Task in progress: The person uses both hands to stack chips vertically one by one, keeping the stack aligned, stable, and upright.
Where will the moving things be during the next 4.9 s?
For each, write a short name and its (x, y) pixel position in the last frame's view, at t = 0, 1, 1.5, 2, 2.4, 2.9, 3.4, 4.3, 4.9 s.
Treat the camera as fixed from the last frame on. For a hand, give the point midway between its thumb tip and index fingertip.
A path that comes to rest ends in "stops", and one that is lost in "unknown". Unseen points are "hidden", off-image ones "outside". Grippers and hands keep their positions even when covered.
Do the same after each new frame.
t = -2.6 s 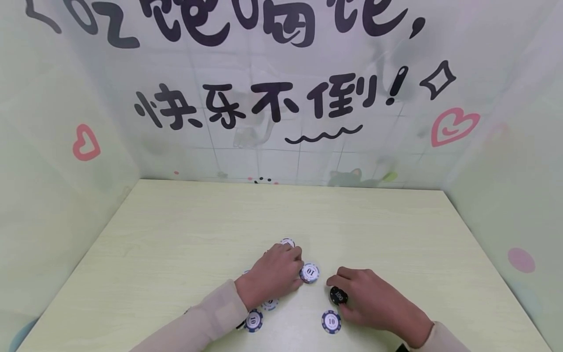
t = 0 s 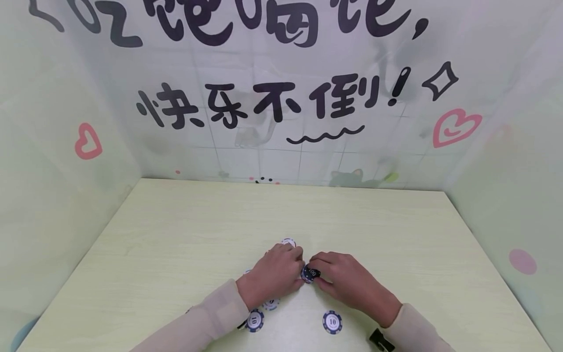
blue-rimmed 10 poker chip: (333, 322) (333, 322) (333, 322) (332, 321) (331, 317) (330, 314) (329, 304) (327, 291) (321, 280)
right hand: (302, 274) (315, 292) (316, 312) (321, 319) (322, 317) (324, 313) (322, 305) (317, 292) (310, 282)

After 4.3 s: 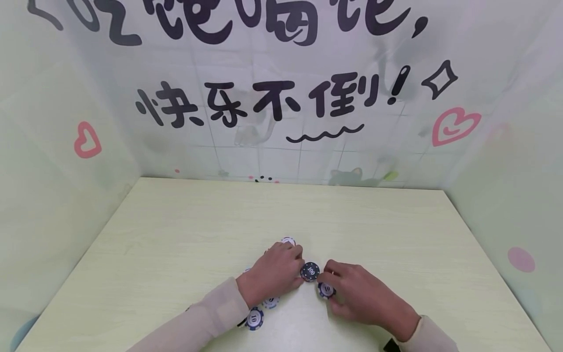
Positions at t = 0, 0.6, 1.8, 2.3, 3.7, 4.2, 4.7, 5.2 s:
blue-rimmed 10 poker chip: (326, 289) (320, 279) (311, 271) stops
left hand: (293, 270) (293, 271) (292, 270) (293, 270) (273, 276) (262, 299) stops
right hand: (317, 291) (309, 280) (303, 272) (302, 270) (305, 273) stops

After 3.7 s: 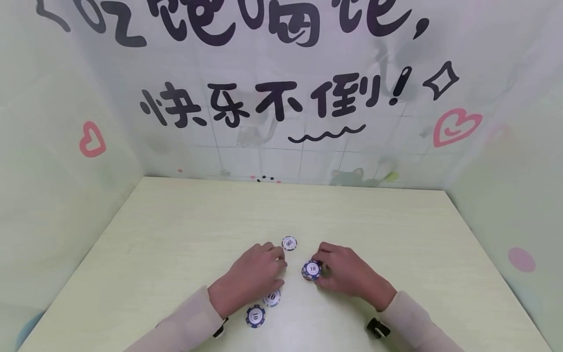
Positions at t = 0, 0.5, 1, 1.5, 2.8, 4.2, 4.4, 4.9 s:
white 10 poker chip: (272, 297) (272, 296) (273, 295) (273, 295) (276, 289) (301, 270) (303, 269) (309, 267)
left hand: (275, 274) (265, 297) (265, 295) (265, 294) (267, 288) (293, 271) (296, 268) (301, 266)

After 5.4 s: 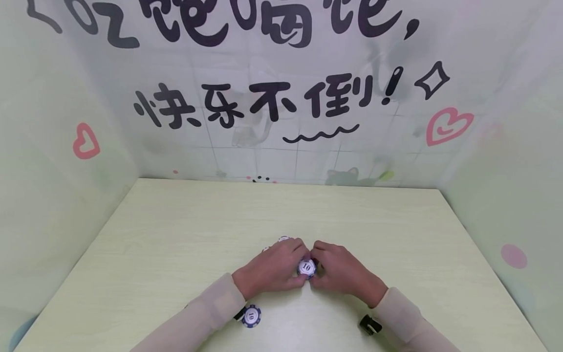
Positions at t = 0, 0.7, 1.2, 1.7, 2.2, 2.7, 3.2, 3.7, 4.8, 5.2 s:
blue-rimmed 10 poker chip: (251, 316) (251, 316) (251, 316) (251, 316) (251, 315) (251, 313) (253, 311) (263, 300) (292, 275) (295, 269)
left hand: (299, 267) (298, 267) (285, 275) (258, 303) (243, 316) (241, 313) (242, 311) (253, 299) (281, 275) (284, 268)

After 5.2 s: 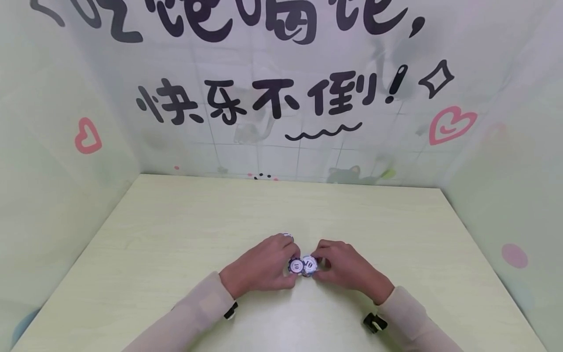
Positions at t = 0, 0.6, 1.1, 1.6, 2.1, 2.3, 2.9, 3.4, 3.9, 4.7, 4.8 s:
blue-rimmed 10 poker chip: (296, 266) (305, 263) stops
white 10 poker chip: (249, 271) (249, 271) (249, 271) (249, 271) (249, 271) (249, 271) (249, 271) (249, 273) (248, 272) (258, 267) (262, 267)
left hand: (286, 266) (295, 263) (298, 264) (297, 263) (275, 266) (262, 267) (239, 273) (238, 273) (236, 274) (247, 268) (250, 267)

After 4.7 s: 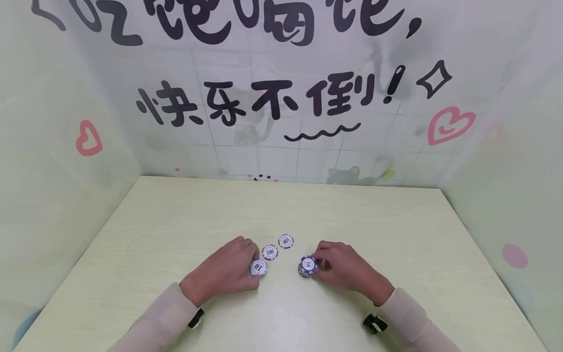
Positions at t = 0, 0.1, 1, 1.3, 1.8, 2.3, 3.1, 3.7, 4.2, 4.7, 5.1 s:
white 10 poker chip: (258, 268) (261, 267) (281, 264) (289, 264) (300, 265) (306, 265) stops
left hand: (247, 268) (249, 268) (270, 264) (279, 265) (289, 266) (295, 265) (297, 263) (281, 261) (262, 251) stops

